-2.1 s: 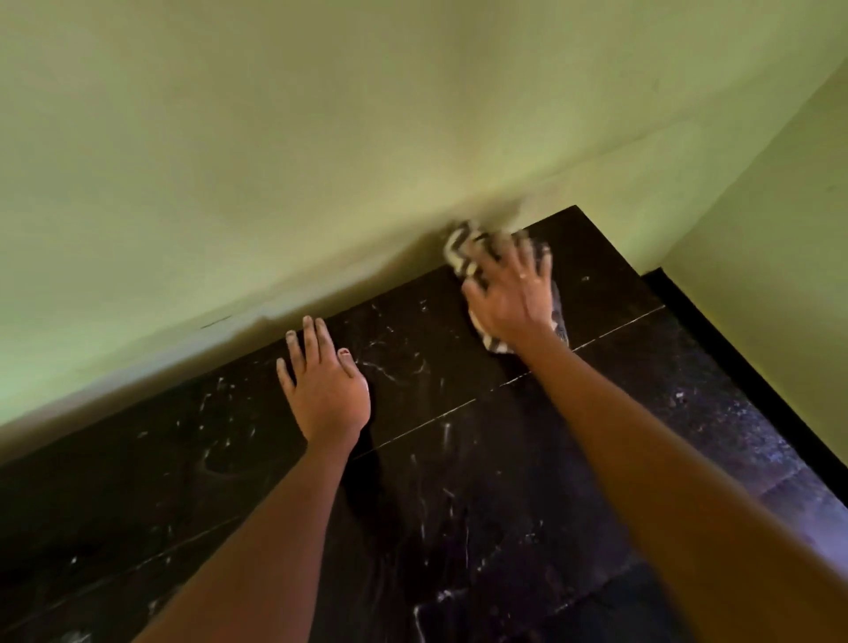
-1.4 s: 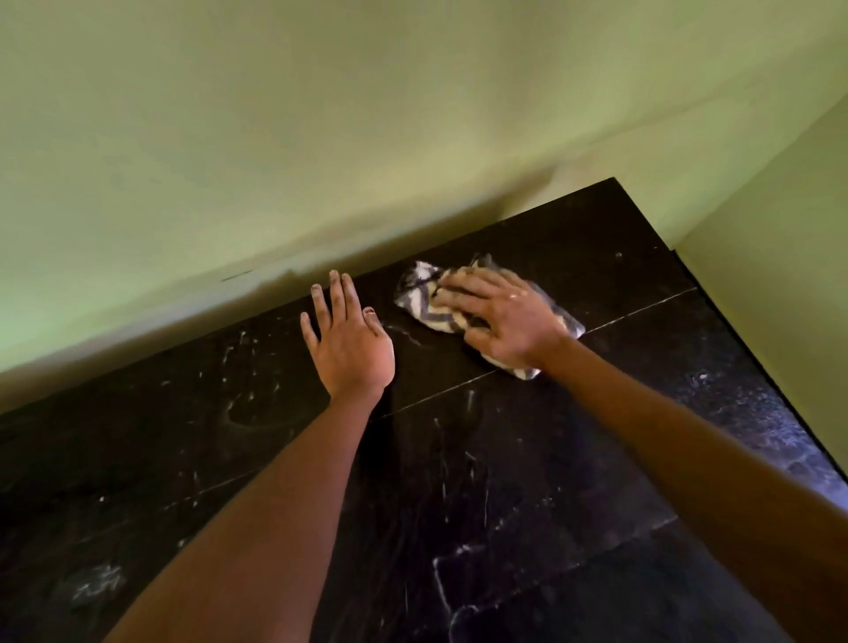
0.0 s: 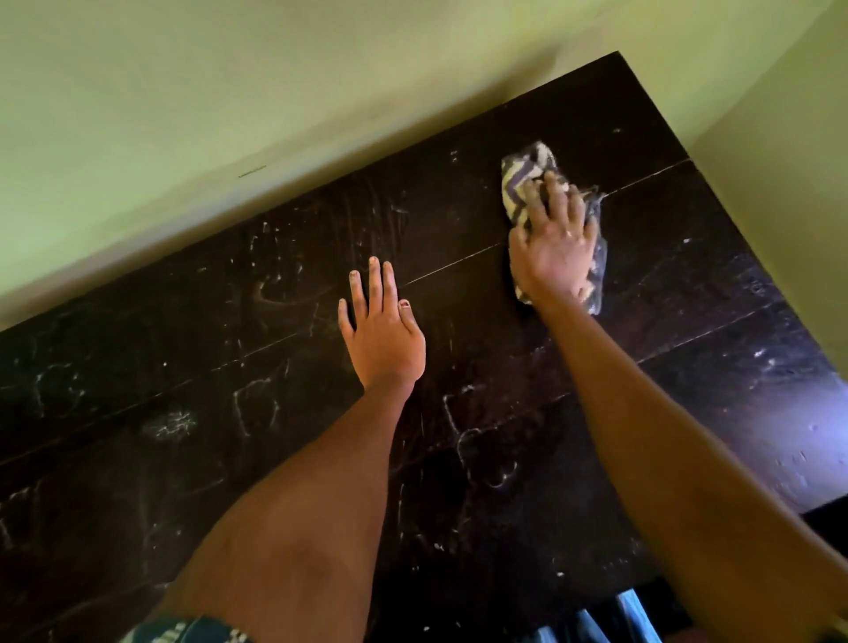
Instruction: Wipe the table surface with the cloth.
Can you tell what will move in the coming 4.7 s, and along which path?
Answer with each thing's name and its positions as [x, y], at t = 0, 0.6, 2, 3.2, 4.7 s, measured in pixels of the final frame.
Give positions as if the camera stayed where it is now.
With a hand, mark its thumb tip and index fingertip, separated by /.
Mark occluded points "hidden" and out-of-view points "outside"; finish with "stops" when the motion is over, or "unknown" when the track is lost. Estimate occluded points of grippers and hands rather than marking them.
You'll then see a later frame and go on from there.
zigzag-patterned cloth: [554, 228] [594, 481] [615, 351] [732, 312] [610, 268]
left hand: [397, 303]/[380, 267] [498, 420]/[495, 371] [499, 295]/[490, 248] [601, 311]/[584, 263] [402, 336]/[377, 302]
right hand: [518, 229]/[528, 187] [551, 498]/[544, 437] [578, 370]/[565, 320] [692, 297]/[727, 266] [576, 257]/[580, 217]

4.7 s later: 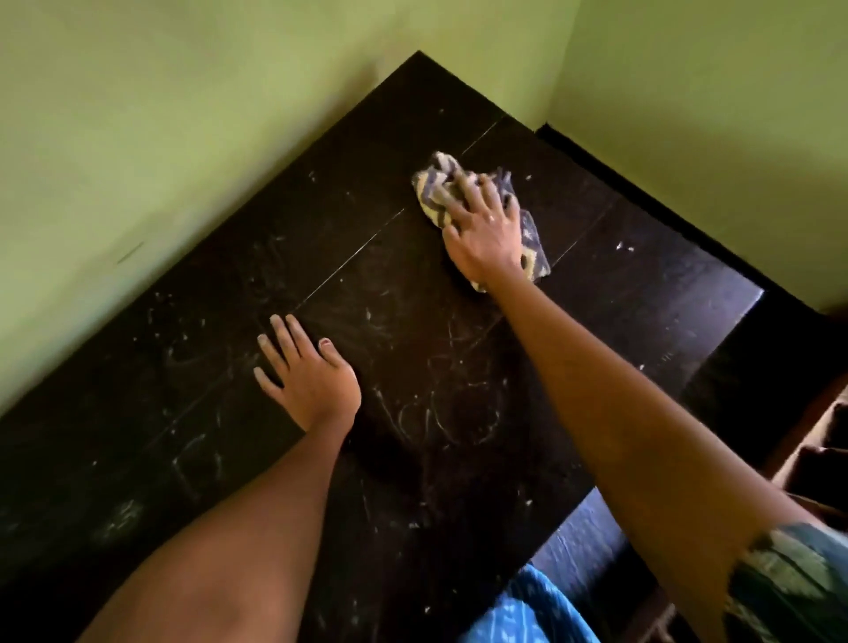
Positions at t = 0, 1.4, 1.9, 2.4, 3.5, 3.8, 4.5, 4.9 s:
zigzag-patterned cloth: [480, 220] [371, 256] [267, 236] [300, 289] [390, 431] [372, 332] [451, 427] [451, 519]
left hand: [322, 346]/[288, 323] [214, 350]/[181, 333] [201, 335]/[169, 315] [200, 333]/[169, 314] [278, 420]/[251, 390] [304, 478]/[275, 444] [300, 472]/[269, 439] [302, 532]/[281, 490]
right hand: [447, 220]/[439, 187] [335, 265]/[337, 228] [239, 258]/[227, 234] [281, 319]/[261, 285] [360, 465]/[350, 420] [332, 346]/[336, 302] [429, 445]/[418, 398] [440, 541]/[409, 493]

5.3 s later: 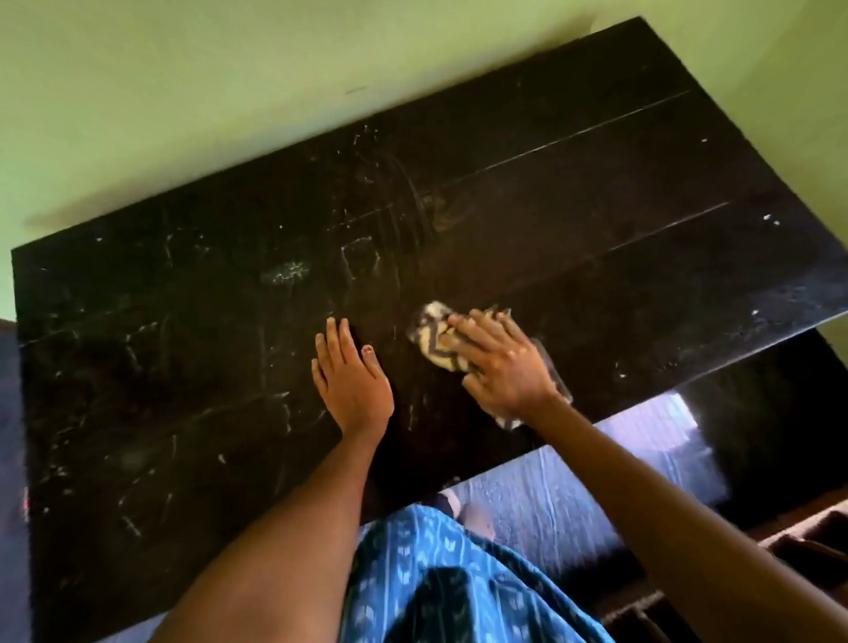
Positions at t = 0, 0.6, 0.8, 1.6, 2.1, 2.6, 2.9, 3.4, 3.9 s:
zigzag-patterned cloth: [489, 361] [428, 171] [387, 181] [351, 249] [382, 287] [455, 393] [441, 385] [304, 423] [240, 398]
left hand: [363, 350]/[342, 324] [285, 229]/[260, 209] [287, 229]/[262, 207] [266, 273]/[247, 246] [272, 360]/[254, 330] [285, 404]/[267, 370] [282, 404]/[263, 370] [169, 466]/[154, 430] [161, 378]/[148, 345]
right hand: [467, 377]/[448, 341] [395, 175]/[403, 148] [369, 190]/[353, 176] [334, 266]/[312, 253] [353, 290]/[352, 263] [421, 394]/[440, 352] [412, 389]/[414, 348] [262, 433]/[282, 388] [207, 416]/[201, 381]

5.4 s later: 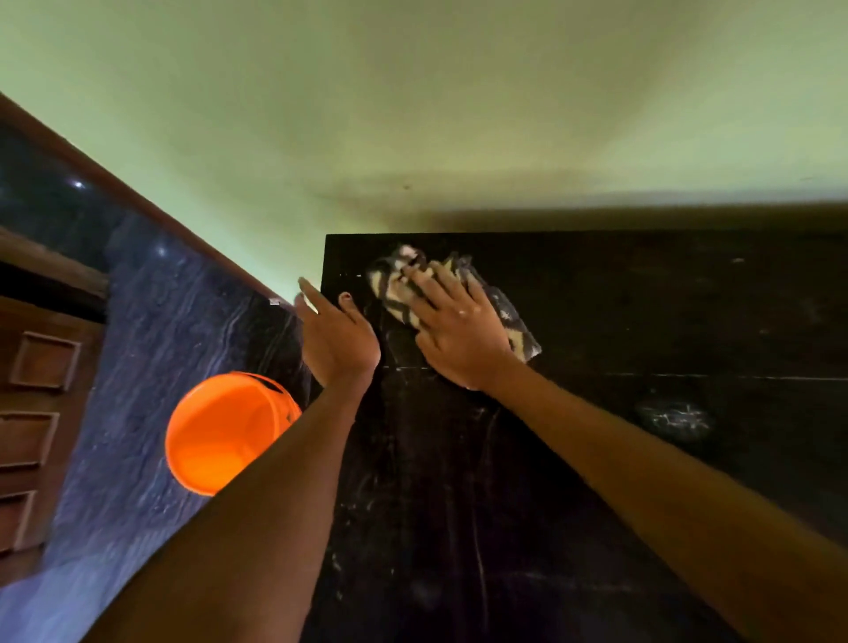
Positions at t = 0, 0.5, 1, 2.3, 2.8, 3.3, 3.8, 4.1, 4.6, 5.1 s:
zigzag-patterned cloth: [452, 306] [389, 273] [389, 297] outside [507, 468] [572, 274] [693, 413] [771, 306] [720, 435] [739, 625]
left hand: [345, 294]/[311, 282] [309, 320]/[312, 323] [252, 394]/[317, 402] [271, 613]/[286, 584] [411, 434]/[392, 388] [442, 317]/[436, 273] [632, 353]/[624, 306] [642, 340]/[628, 291] [637, 342]/[629, 294] [611, 572]/[596, 501]
right hand: [422, 328]/[407, 288] [361, 285]/[344, 259] [358, 300]/[348, 267] outside/[552, 602] [466, 473]/[461, 418] [539, 263]/[547, 226] [648, 410]/[657, 360] [729, 287]/[753, 253] [669, 436]/[681, 385] [683, 616]/[712, 544]

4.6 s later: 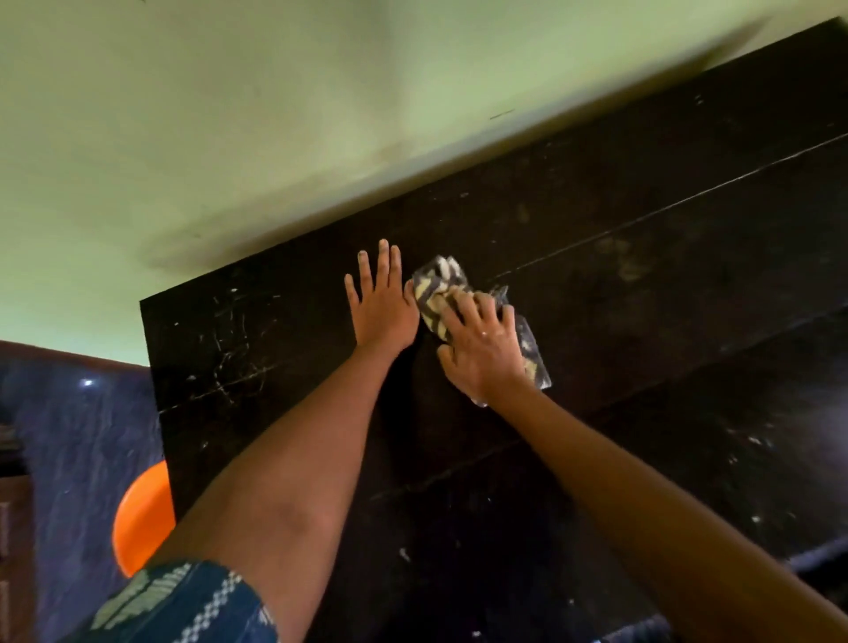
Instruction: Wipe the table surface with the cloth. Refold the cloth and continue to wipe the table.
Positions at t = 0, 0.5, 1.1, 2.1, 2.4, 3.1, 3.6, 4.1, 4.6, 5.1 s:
zigzag-patterned cloth: [480, 327] [530, 457] hidden hidden hidden outside outside [829, 104] [807, 84] [842, 101]
left hand: [408, 285]/[391, 251] [434, 464]/[410, 417] unknown
right hand: [445, 345]/[443, 303] [491, 470]/[493, 409] unknown

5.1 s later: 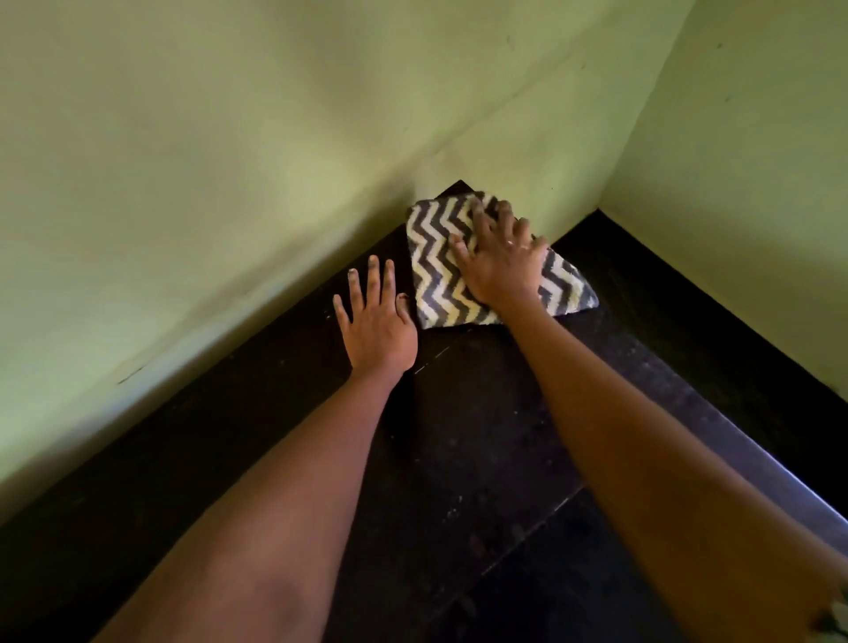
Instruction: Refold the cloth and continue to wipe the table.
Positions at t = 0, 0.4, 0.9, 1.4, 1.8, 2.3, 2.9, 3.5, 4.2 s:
zigzag-patterned cloth: [488, 264] [607, 393] [627, 405] [653, 428] [692, 614] [702, 610] [563, 609] [466, 425] [403, 302]
left hand: [399, 296]/[383, 260] [510, 400]/[480, 355] [506, 393]/[480, 349] [516, 388]/[484, 344] [588, 546]/[572, 471] [588, 527]/[576, 458] [378, 562]/[353, 511] [288, 436]/[258, 408] [271, 413]/[245, 383]
right hand: [455, 241]/[480, 206] [568, 349]/[602, 312] [603, 359]/[643, 337] [626, 382]/[665, 353] [678, 579]/[741, 545] [690, 572]/[759, 544] [507, 583]/[531, 508] [396, 429]/[435, 361] [357, 300]/[364, 266]

